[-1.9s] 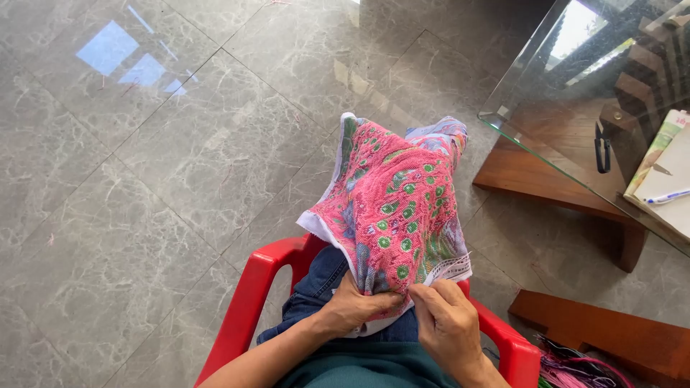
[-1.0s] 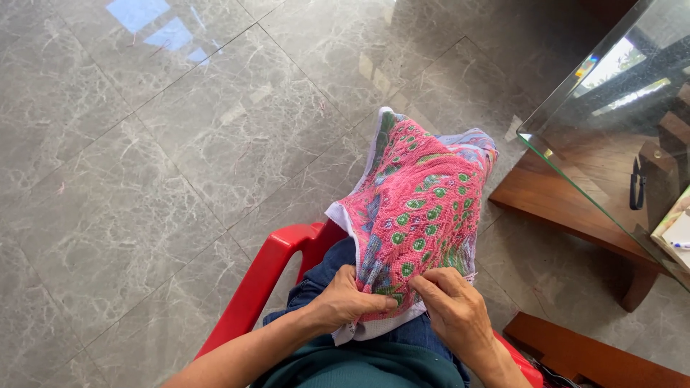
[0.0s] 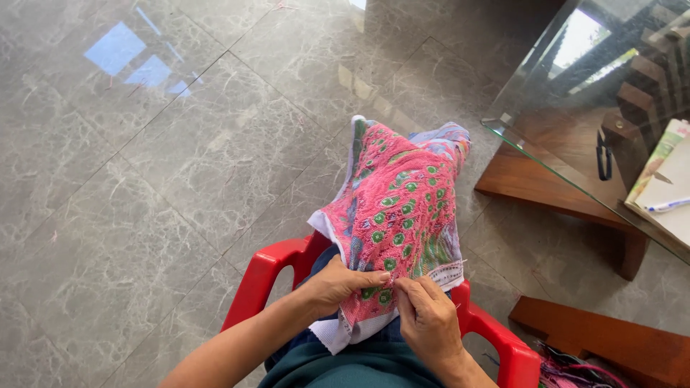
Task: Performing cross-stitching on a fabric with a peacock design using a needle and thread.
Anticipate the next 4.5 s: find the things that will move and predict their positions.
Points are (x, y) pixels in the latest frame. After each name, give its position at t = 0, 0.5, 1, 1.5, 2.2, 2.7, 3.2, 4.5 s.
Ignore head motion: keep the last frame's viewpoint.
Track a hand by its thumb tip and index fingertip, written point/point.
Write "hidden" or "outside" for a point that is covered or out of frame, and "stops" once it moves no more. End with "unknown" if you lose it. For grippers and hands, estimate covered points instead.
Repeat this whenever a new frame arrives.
needle with pink thread: (394, 282) (463, 275) (459, 278) (459, 278) (451, 275) (439, 273) (404, 261) (528, 286)
left hand: (389, 278)/(386, 258) (455, 271)/(453, 272) (448, 267)/(453, 268) (449, 267)/(453, 269) (443, 270)/(441, 268) (436, 271)/(430, 269) (384, 287)/(401, 250) (357, 289)/(354, 280)
right hand: (399, 288)/(395, 279) (466, 280)/(463, 274) (463, 286)/(461, 281) (462, 284)/(461, 278) (454, 280)/(452, 277) (439, 278)/(445, 275) (396, 286)/(407, 257) (611, 221)/(601, 216)

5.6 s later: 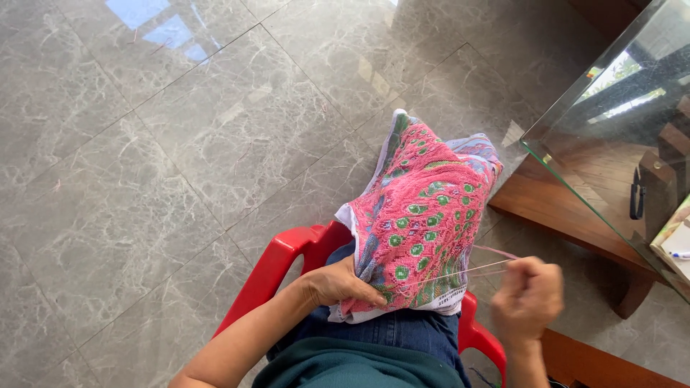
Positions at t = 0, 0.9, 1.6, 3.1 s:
needle with pink thread: (491, 266) (410, 287) (409, 286) (410, 295)
left hand: (383, 306)/(401, 266) (396, 287)/(405, 260) (397, 288)/(405, 258) (400, 310)/(411, 273)
right hand: (518, 263)/(513, 268) (415, 298)/(412, 284) (415, 296)/(409, 284) (412, 296)/(412, 296)

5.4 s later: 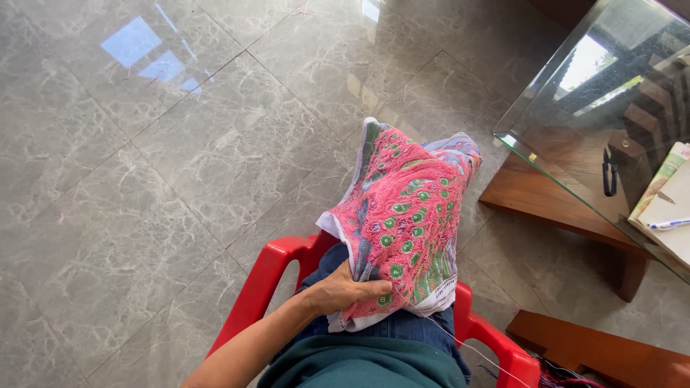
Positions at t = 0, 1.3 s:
needle with pink thread: (474, 350) (412, 288)
left hand: (391, 286)/(393, 252) (405, 289)/(403, 267)
right hand: (651, 344)/(627, 337) (424, 297)/(415, 286)

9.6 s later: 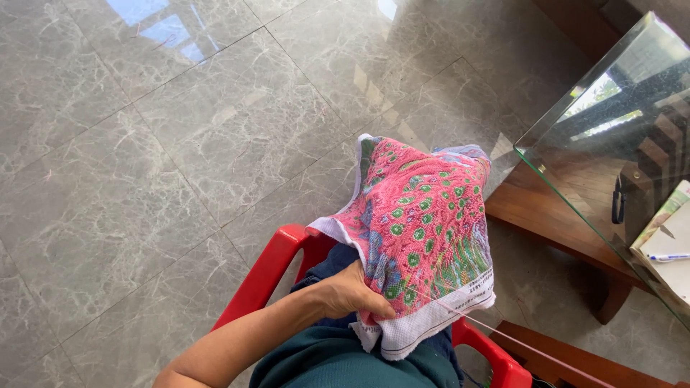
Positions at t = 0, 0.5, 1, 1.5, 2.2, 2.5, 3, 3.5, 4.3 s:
pink peacock cross-stitch fabric: (416, 235) (421, 231) (414, 229) (413, 225) (418, 223) (420, 224) (419, 224) stops
needle with pink thread: hidden hidden hidden (420, 301) (434, 309) (459, 312) (425, 306) (421, 303) (422, 299)
left hand: (394, 316)/(396, 262) (388, 295)/(377, 282) (402, 311)/(396, 268) (392, 295)/(383, 292) (415, 299)/(417, 275) (417, 301)/(418, 277) stops

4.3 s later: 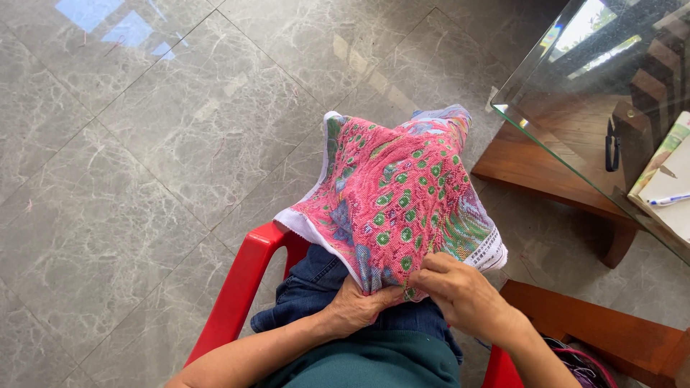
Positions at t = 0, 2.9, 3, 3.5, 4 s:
needle with pink thread: (410, 286) (464, 351) (470, 359) (444, 306) (445, 299)
left hand: (405, 289)/(406, 267) (414, 296)/(403, 299) (423, 292)/(400, 302) (433, 297)/(424, 294) (433, 297)/(413, 303)
right hand: (422, 281)/(413, 287) outside outside/(671, 372) (448, 311)/(450, 300) (447, 309)/(451, 296)

